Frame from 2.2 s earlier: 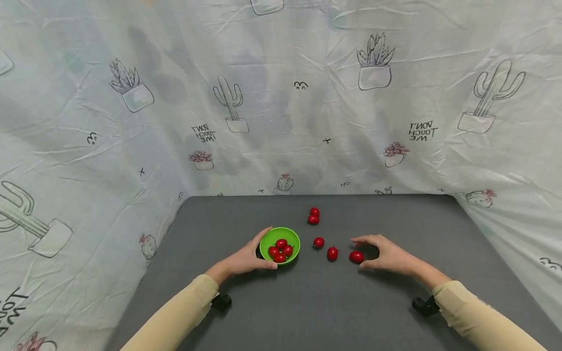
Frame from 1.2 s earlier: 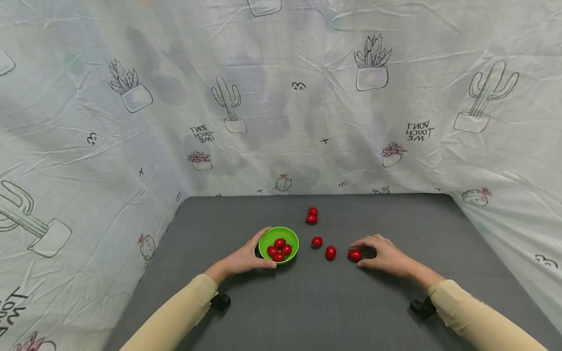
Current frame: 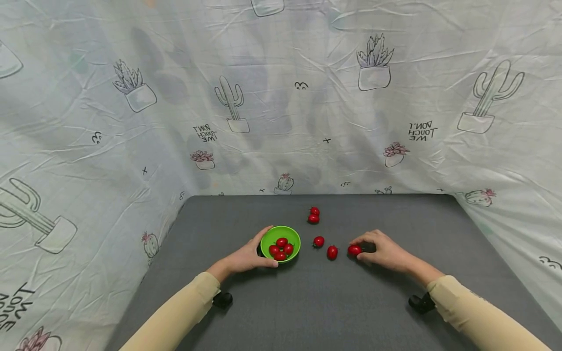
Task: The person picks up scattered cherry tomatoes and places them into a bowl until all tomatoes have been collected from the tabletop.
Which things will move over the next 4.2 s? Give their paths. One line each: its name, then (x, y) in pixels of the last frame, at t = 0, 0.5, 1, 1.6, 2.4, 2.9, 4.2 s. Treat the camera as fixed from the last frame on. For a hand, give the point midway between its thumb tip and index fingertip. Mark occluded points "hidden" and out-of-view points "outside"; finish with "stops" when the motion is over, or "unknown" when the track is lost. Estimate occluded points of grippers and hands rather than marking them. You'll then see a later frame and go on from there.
red cherry tomato: (355, 250) (341, 232) (321, 223) (300, 221) (282, 227) (276, 233) (271, 240)
right hand: (352, 253) (338, 234) (317, 226) (296, 224) (278, 230) (273, 235) (288, 227)

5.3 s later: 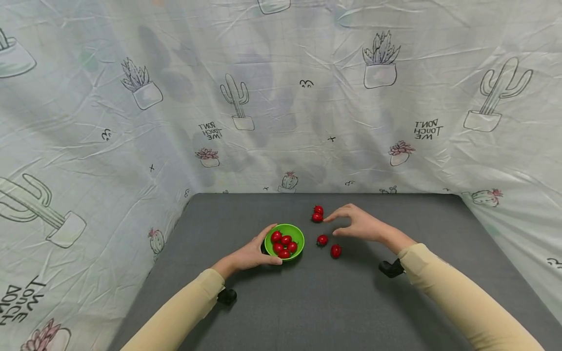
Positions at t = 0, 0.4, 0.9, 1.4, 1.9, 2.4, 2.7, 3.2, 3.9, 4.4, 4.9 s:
red cherry tomato: (335, 251) (335, 251) (335, 251) (336, 251) (335, 252) (335, 247) (335, 235) (318, 225) (300, 223) (293, 225) (291, 229)
right hand: (327, 229) (335, 242) (335, 252) (333, 253) (333, 254) (332, 248) (331, 237) (314, 227) (296, 226) (289, 227) (287, 232)

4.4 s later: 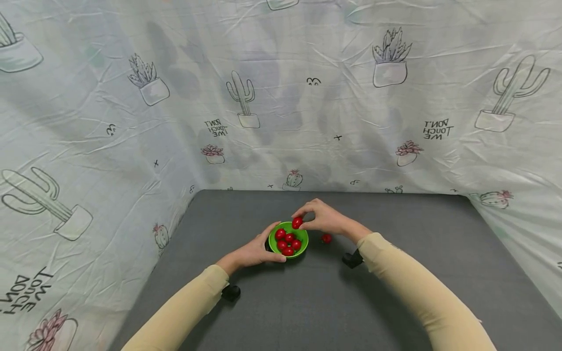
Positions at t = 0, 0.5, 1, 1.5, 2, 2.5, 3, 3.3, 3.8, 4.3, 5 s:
red cherry tomato: (297, 222) (295, 226) (296, 233) stops
right hand: (293, 225) (291, 229) (292, 230) (294, 227) (303, 218) (317, 216) (324, 226) (325, 232) (325, 236) (324, 241) (323, 242)

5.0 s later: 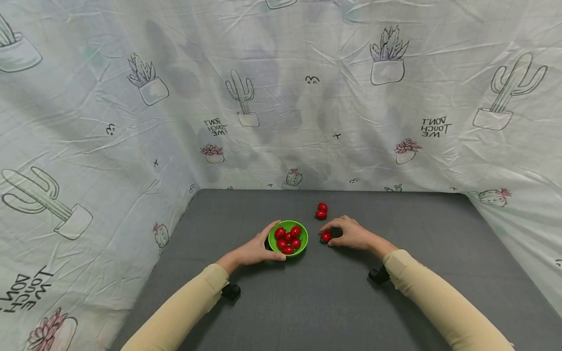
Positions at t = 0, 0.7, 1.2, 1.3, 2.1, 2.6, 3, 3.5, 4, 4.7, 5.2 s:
red cherry tomato: (327, 237) (326, 237) (325, 229) (324, 226) (305, 220) (294, 222) (289, 231) (289, 237) stops
right hand: (323, 239) (322, 239) (321, 231) (320, 229) (301, 222) (290, 225) (284, 233) (284, 239) (289, 235) (318, 208) (323, 204)

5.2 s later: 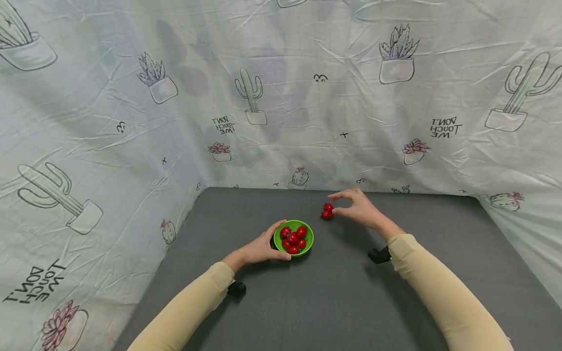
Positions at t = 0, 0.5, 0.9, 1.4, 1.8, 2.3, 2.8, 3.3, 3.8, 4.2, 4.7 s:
red cherry tomato: (327, 214) (327, 214) (327, 214) (327, 214) (326, 215) (327, 216) (329, 214) (329, 209) (322, 208) (314, 212) (307, 219)
right hand: (329, 204) (328, 207) (327, 211) (326, 214) (325, 216) (326, 216) (328, 215) (327, 210) (320, 209) (312, 213) (305, 221)

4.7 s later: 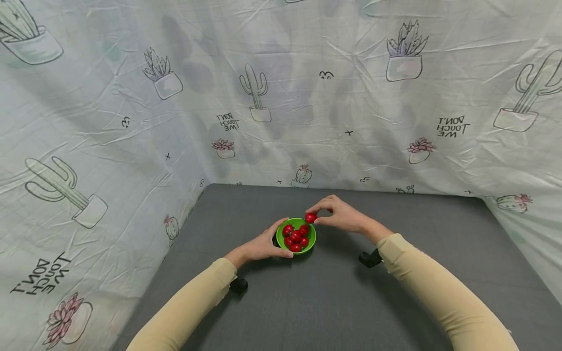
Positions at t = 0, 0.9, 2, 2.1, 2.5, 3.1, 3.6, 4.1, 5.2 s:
red cherry tomato: (310, 217) (308, 231) (307, 242) stops
right hand: (308, 219) (305, 234) (312, 227) (315, 224) (323, 212) (332, 199) (333, 197) (331, 201) (330, 206)

